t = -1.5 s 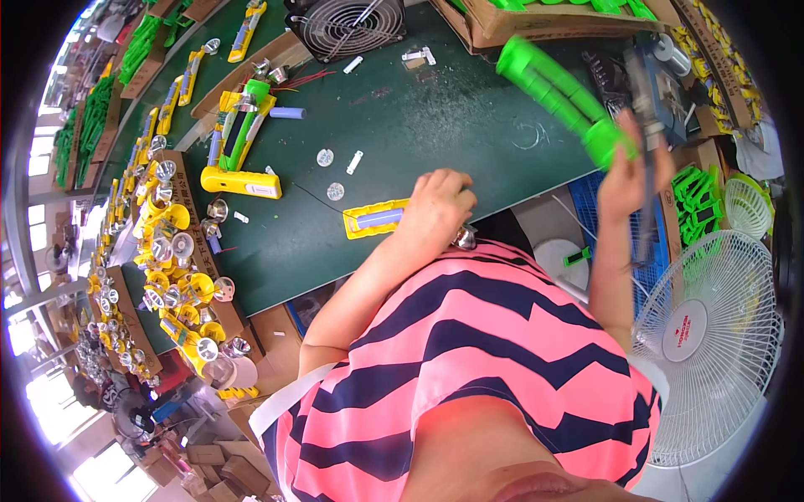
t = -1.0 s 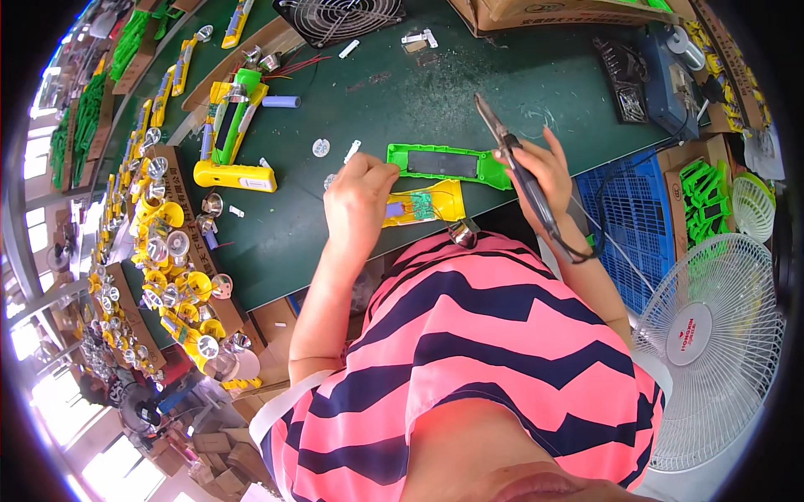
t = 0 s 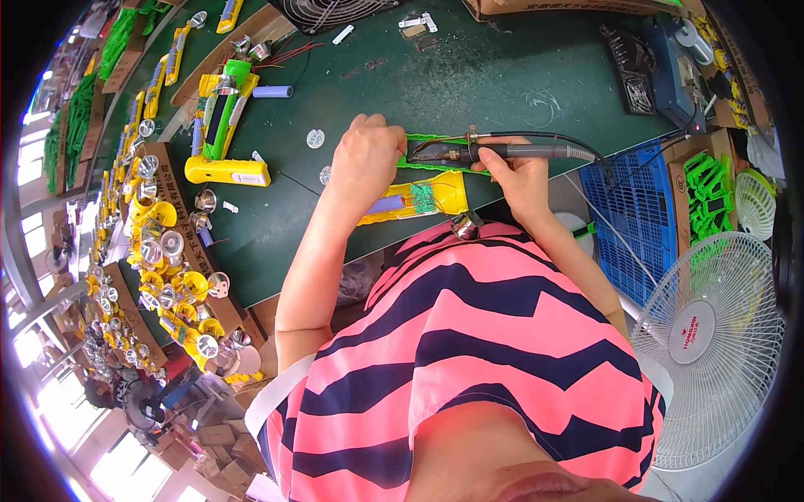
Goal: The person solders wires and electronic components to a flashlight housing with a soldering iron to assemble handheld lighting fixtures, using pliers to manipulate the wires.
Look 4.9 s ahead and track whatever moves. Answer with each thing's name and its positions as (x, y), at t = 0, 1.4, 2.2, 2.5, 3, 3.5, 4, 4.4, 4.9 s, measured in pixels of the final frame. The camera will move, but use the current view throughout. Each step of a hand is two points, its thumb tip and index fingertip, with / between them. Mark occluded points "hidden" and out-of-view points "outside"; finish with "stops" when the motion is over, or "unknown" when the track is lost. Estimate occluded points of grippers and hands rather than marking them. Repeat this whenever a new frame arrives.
soldering iron: (500, 152) (535, 166) (532, 163) (518, 158) (547, 148) (525, 138) (538, 148) (483, 180) (489, 164)
green flashlight cover: (440, 152) (452, 156) (450, 155) (434, 150) (419, 152) (419, 152) (419, 152) (419, 148) (423, 131)
left hand: (392, 150)/(397, 149) (392, 152)/(395, 149) (432, 199)/(448, 178) (436, 182)/(445, 174) (427, 157)/(428, 155) unknown
right hand: (482, 153)/(480, 144) (507, 187)/(514, 149) (508, 186)/(521, 144) (494, 177)/(504, 134) (523, 157)/(524, 134) (505, 145)/(502, 134) (518, 153)/(517, 140) (459, 218)/(469, 155) (469, 201)/(474, 135)

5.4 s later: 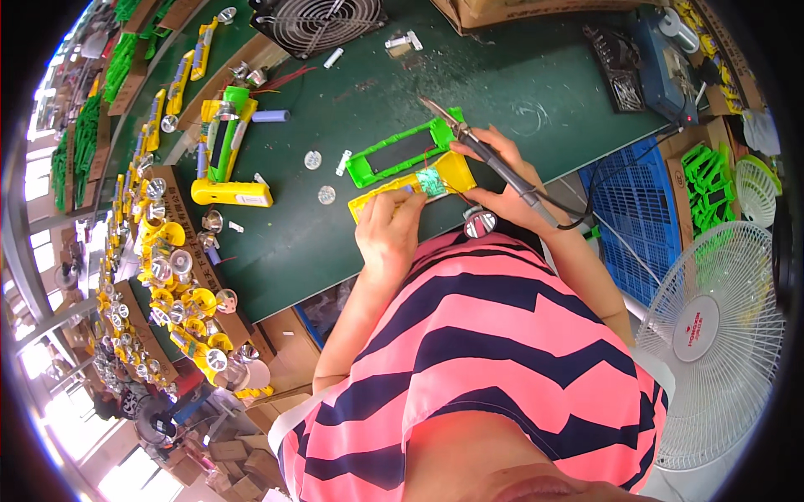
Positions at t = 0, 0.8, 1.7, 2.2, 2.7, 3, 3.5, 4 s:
soldering iron: (487, 156) (531, 199) (551, 176) (532, 183) (537, 179) (550, 175) (590, 166) (622, 142)
right hand: (469, 194)/(460, 148) (507, 199)/(511, 186) (535, 179)/(539, 161) (512, 186)/(514, 173) (517, 183)/(519, 169) (535, 175)/(535, 161) (587, 163)/(587, 151) (622, 139)/(620, 133)

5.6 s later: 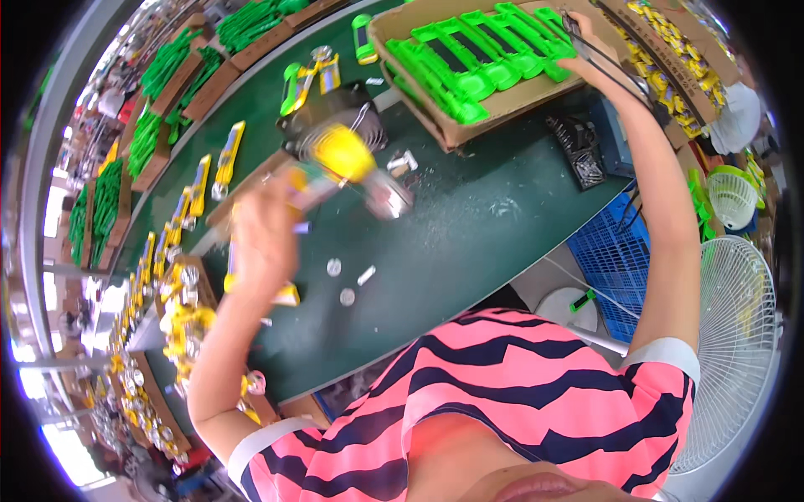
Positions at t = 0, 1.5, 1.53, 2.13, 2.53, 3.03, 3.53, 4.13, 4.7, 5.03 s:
soldering iron: (603, 56) (493, 265) (494, 265) (471, 256) (473, 256) (501, 260) (499, 256) (498, 256) (512, 244) (502, 242)
green flashlight cover: (557, 34) (426, 277) (427, 276) (423, 277) (424, 278) (432, 275) (433, 276) (431, 277) (420, 279) (415, 265)
yellow flashlight housing with battery: (322, 171) (411, 311) stops
left hand: (284, 211)/(280, 172) (387, 277)/(388, 275) (391, 278)/(391, 276) (392, 283)/(393, 281) (392, 282)/(394, 282) (391, 282)/(393, 282) (390, 283)/(391, 281) (434, 300)/(440, 293) (427, 280)/(427, 280) (427, 281)/(427, 281)
right hand: (566, 57)/(572, 20) (477, 266)/(476, 251) (475, 268)/(475, 253) (455, 264)/(452, 256) (460, 264)/(455, 256) (485, 280)/(486, 252) (483, 283)/(481, 249) (480, 279)/(478, 246) (496, 255)/(493, 242) (486, 254)/(482, 245)

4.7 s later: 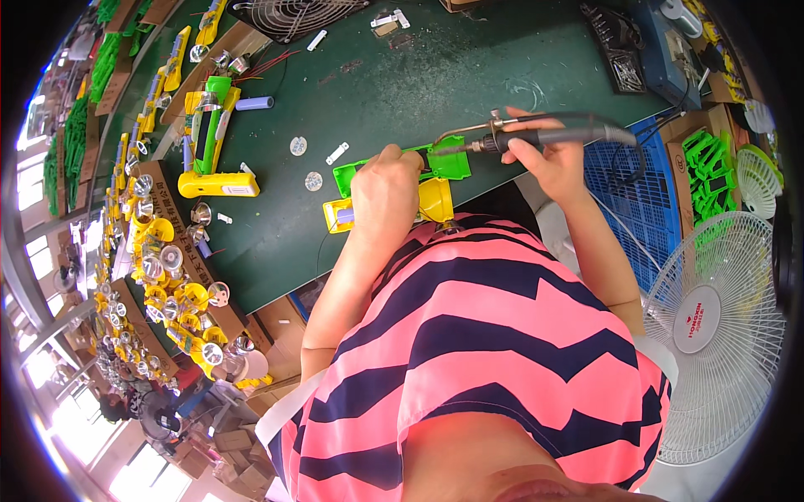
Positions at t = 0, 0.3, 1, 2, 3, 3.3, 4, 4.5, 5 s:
soldering iron: (530, 138) (517, 134) (522, 175) (469, 156) (524, 196) (519, 192) (551, 172) (588, 155) (634, 132)
green flashlight cover: (404, 164) (398, 145) (398, 145) (398, 145) (398, 145) (398, 145) (398, 145) (385, 139) (264, 61)
yellow flashlight housing with battery: (388, 207) (388, 207) (388, 207) (392, 190) (397, 184) (397, 183) (398, 184) (397, 179) (306, 94)
left hand: (416, 168)/(417, 168) (416, 169)/(417, 169) (415, 166)/(415, 168) (332, 220)/(321, 219) (404, 210)/(413, 192) (402, 210)/(414, 192) (407, 206)/(413, 189) (328, 175)/(332, 148) (278, 134)/(237, 123)
right hand: (509, 147)/(506, 131) (495, 145)/(490, 134) (502, 181)/(507, 158) (452, 197)/(454, 134) (499, 197)/(502, 182) (494, 194)/(496, 180) (533, 172)/(534, 153) (579, 151)/(582, 139) (628, 129)/(628, 121)

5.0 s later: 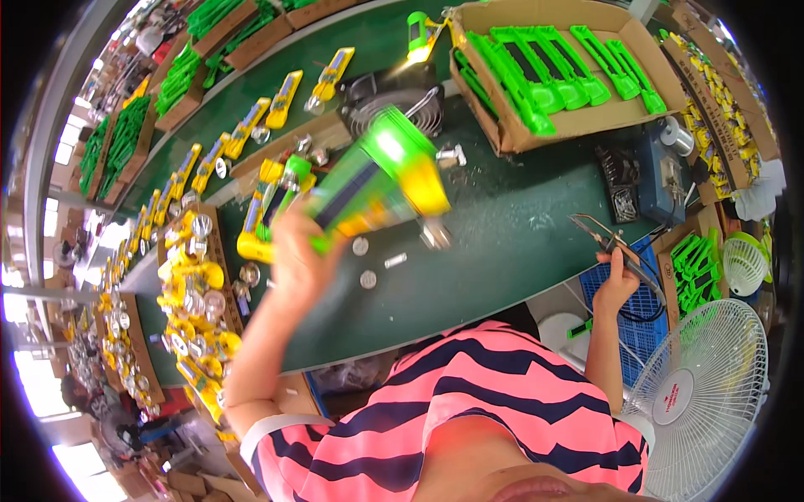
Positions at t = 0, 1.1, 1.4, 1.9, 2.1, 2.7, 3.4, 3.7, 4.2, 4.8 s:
soldering iron: (621, 251) (638, 79) (661, 70) (522, 227) (506, 230) (514, 264) (512, 289) (508, 265) (497, 261) (496, 261)
green flashlight cover: (358, 176) (312, 67) (312, 67) hidden hidden hidden hidden hidden hidden hidden
yellow flashlight housing with battery: (381, 211) (338, 76) (338, 76) hidden hidden hidden hidden hidden hidden hidden
yellow flashlight housing with battery: (332, 74) (284, 110) (252, 91) (409, 310) (418, 311) (424, 308) (434, 315) stops
green flashlight cover: (604, 60) (589, 45) (607, 21) (485, 253) (469, 250) (472, 242) (456, 281) stops
green flashlight cover: (636, 75) (602, 49) (617, 24) (511, 237) (493, 235) (501, 240) stops
left hand: (346, 235)/(320, 217) (291, 90)/(277, 72) (246, 79)/(237, 57) (377, 303)/(364, 292) (382, 308)/(364, 303) (441, 307)/(445, 302) (410, 278)/(411, 273) (415, 282)/(416, 280) stops
right hand: (616, 250)/(617, 242) (616, 84)/(620, 44) (632, 63)/(643, 29) (530, 263)/(526, 214) (510, 253)/(501, 219) (510, 274)/(512, 255) (503, 294)/(499, 280) (494, 272)/(492, 261) (483, 266)/(481, 259) (483, 269)/(481, 261)

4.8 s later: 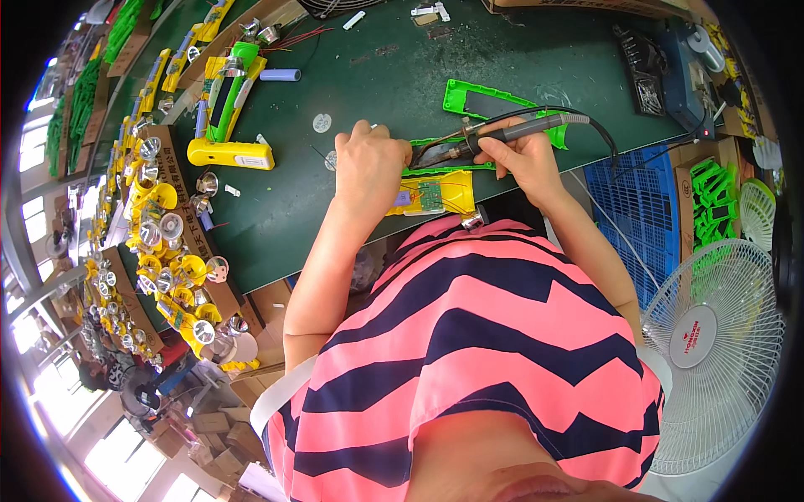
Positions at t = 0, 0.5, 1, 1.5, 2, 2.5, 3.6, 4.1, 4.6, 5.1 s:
soldering iron: (500, 136) (507, 148) (502, 149) (519, 146) (537, 153) (526, 155) (538, 159) (535, 135) (527, 135) (551, 150)
green flashlight cover: (446, 153) (444, 153) (443, 155) (447, 155) (456, 153) (452, 157) (417, 153) stops
left hand: (397, 162)/(400, 161) (396, 162)/(399, 162) (397, 162)/(399, 162) (397, 162)/(400, 163) (394, 159)/(394, 159) (394, 166)/(394, 162) (423, 156)/(423, 155) stops
right hand: (483, 144)/(481, 135) (489, 154)/(488, 141) (483, 156)/(483, 145) (499, 153)/(499, 141) (513, 170)/(520, 138) (506, 181)/(509, 140) (510, 169)/(517, 142) (519, 139)/(518, 129) (511, 140)/(509, 131) (533, 155)/(536, 136)

